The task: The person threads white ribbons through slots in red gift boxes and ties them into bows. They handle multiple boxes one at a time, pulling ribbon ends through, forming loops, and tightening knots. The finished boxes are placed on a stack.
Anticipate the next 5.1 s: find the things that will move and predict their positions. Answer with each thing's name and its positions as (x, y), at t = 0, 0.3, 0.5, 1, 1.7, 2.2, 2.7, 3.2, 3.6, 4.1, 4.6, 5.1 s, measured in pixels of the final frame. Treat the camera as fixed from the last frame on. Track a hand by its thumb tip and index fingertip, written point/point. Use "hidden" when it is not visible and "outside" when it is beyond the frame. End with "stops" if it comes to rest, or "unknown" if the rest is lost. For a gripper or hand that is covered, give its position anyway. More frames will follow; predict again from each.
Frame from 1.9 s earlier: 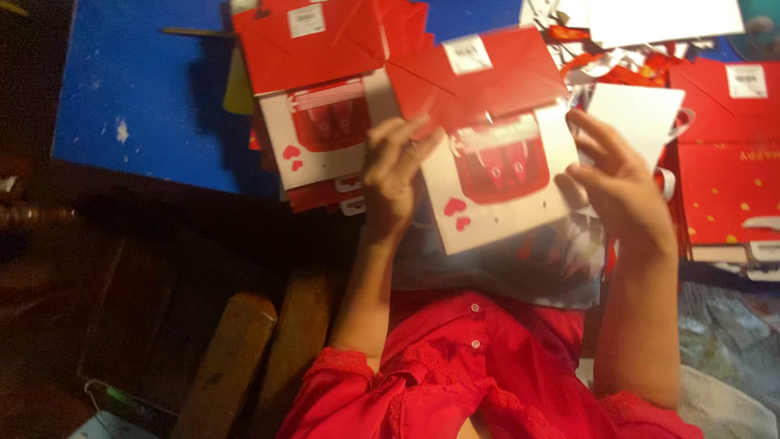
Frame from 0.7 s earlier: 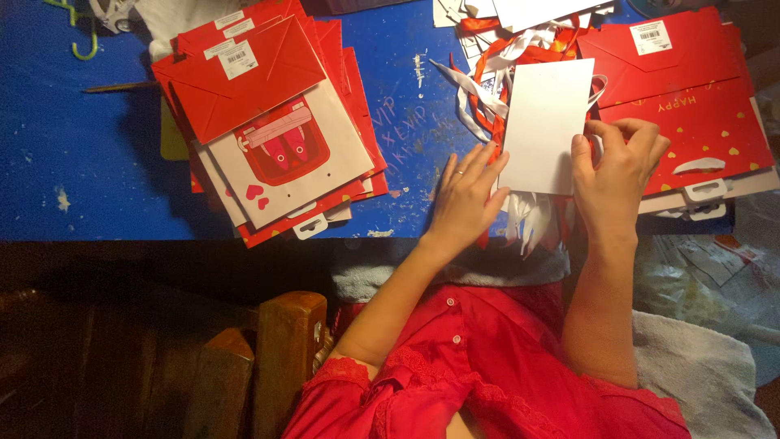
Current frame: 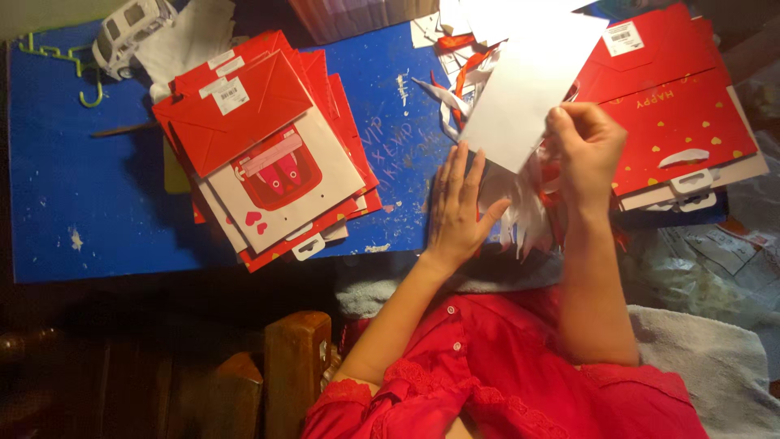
white cardboard sheet: (531, 88) (524, 20) outside outside stops
red gift bag with gold hearts: (658, 104) (658, 104) (658, 104) (658, 104) (658, 104) (666, 88) (639, 80) (531, 103) (430, 130) stops
white ribbon handle: (684, 157) (684, 157) (684, 157) (684, 157) (684, 157) (701, 140) (642, 143) (581, 169) (491, 126) (487, 118) stops
right hand: (554, 109)/(551, 113) (554, 48)/(545, 54) (535, 29)/(532, 16) (569, 113)/(559, 99) (704, 186)/(700, 175) (729, 198)/outside (648, 155)/(727, 121) (599, 167)/(665, 112) (508, 125)/(516, 82) (511, 110)/(509, 96) stops

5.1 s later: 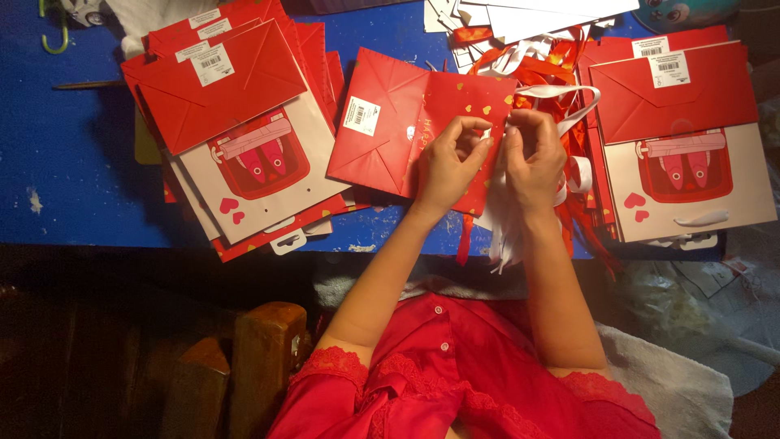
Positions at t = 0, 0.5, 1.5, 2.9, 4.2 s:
white ribbon handle: (484, 134) (486, 135) (477, 140) (463, 141) (445, 140)
left hand: (488, 142)/(484, 129) (490, 142)/(484, 117) (477, 134)/(479, 121) (467, 124)/(463, 115) (460, 121)/(461, 123)
right hand: (511, 128)/(515, 115) (523, 137)/(512, 115) (512, 141)/(513, 150) (499, 132)/(495, 118) (490, 138)/(485, 129)

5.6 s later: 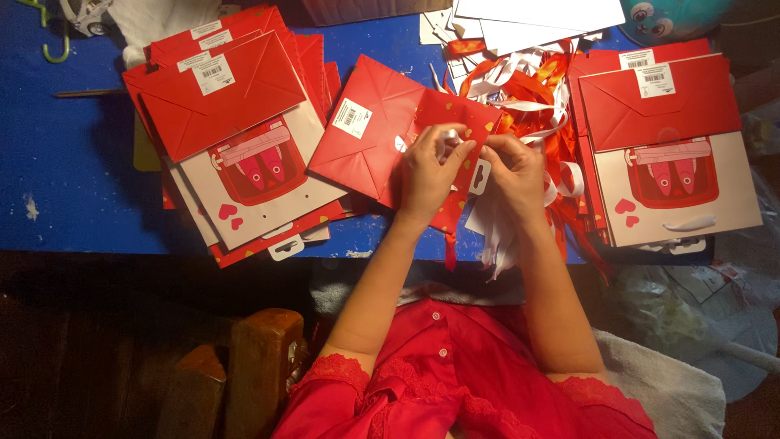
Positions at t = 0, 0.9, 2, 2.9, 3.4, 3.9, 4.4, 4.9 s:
red gift bag with gold hearts: (406, 144) (407, 144) (405, 143) (408, 143) (408, 142) (408, 142) (417, 114) (417, 112)
white ribbon handle: (448, 140) (437, 144) (452, 128) (444, 146) (428, 147) (439, 155) (439, 136) (439, 142)
left hand: (468, 141)/(459, 133) (459, 133)/(450, 138) (470, 145)/(457, 138) (463, 144)/(461, 144) (449, 131)/(440, 125) (455, 191)/(448, 183) (455, 154)/(446, 153) (455, 155)/(443, 129)
right hand: (481, 149)/(479, 143) (481, 152)/(479, 146) (477, 153)/(477, 144) (481, 153)/(479, 143) (478, 149)/(475, 144) (478, 152)/(475, 137) (469, 169)/(470, 145) (473, 163)/(473, 154)

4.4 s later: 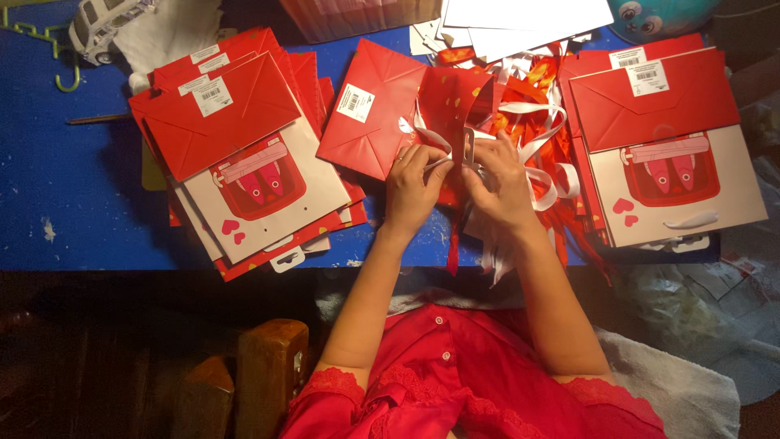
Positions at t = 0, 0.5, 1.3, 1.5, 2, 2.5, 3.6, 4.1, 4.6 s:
white ribbon handle: (434, 143) (434, 149) (436, 144) (448, 152) (437, 139) (439, 137) (440, 142) (460, 157) (450, 151)
left hand: (450, 160)/(441, 159) (450, 161)/(436, 136) (458, 164)/(447, 166) (454, 163)/(447, 164) (454, 164)/(450, 161) (452, 159)/(448, 158) stops
right hand: (466, 173)/(465, 150) (469, 168)/(469, 159) (485, 151)/(485, 148) (504, 146)/(506, 147) (464, 165)/(472, 152) (477, 158)/(477, 156) (469, 157)/(476, 146) (474, 159)/(483, 155) (467, 159)/(473, 154)

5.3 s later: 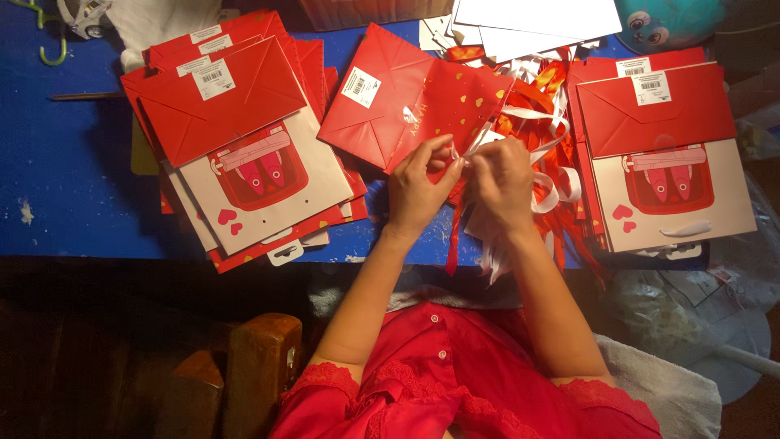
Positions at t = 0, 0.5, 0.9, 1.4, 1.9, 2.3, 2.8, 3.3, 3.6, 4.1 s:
red gift bag with gold hearts: (416, 111) (415, 111) (415, 110) (413, 109) (412, 110) (411, 112) (404, 113) (428, 98) (441, 96) (435, 127)
white ribbon handle: (458, 155) (458, 156) (457, 156) (455, 157) (452, 155) (481, 152) (525, 148) hidden hidden hidden
left hand: (459, 162)/(448, 136) (467, 167)/(460, 146) (451, 154)/(450, 147) (448, 155)/(448, 139) (451, 154)/(447, 141) (467, 169)/(451, 133) (444, 160)/(443, 151) (465, 199)/(462, 194) (454, 218)/(437, 220) (483, 171)/(479, 153)
right hand: (476, 159)/(483, 155) (468, 166)/(478, 155) (471, 165)/(477, 151) (471, 163)/(474, 152) (471, 166)/(470, 154) (480, 165)/(477, 151) (543, 148)/(546, 126) (503, 137)/(507, 118) (483, 187)/(473, 184) (465, 219)/(467, 206)

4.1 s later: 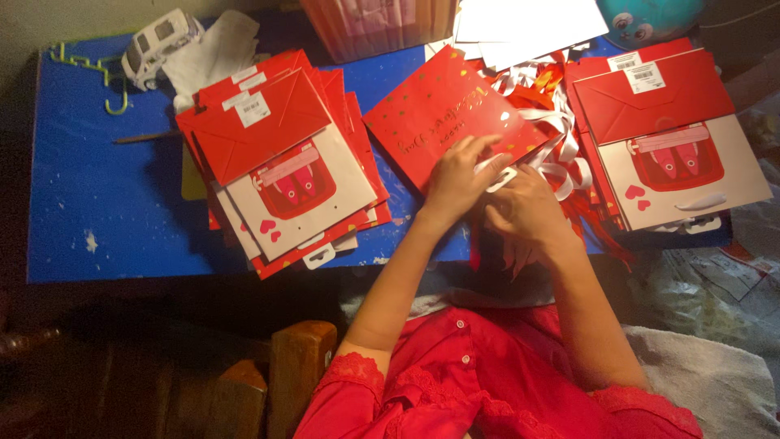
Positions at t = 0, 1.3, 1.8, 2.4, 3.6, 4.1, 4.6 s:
white ribbon handle: hidden (492, 128) (481, 129) (468, 139) (464, 135) (458, 134) (456, 134)
left hand: (503, 159)/(496, 144) (489, 128)/(487, 124) (475, 124)/(475, 121) (454, 126)/(458, 123) (483, 130)/(475, 122) (469, 124)/(469, 128) (469, 123)/(469, 126)
right hand: (489, 208)/(491, 196) (498, 139)/(522, 123) (507, 138)/(512, 129) (499, 140)/(496, 136) stops

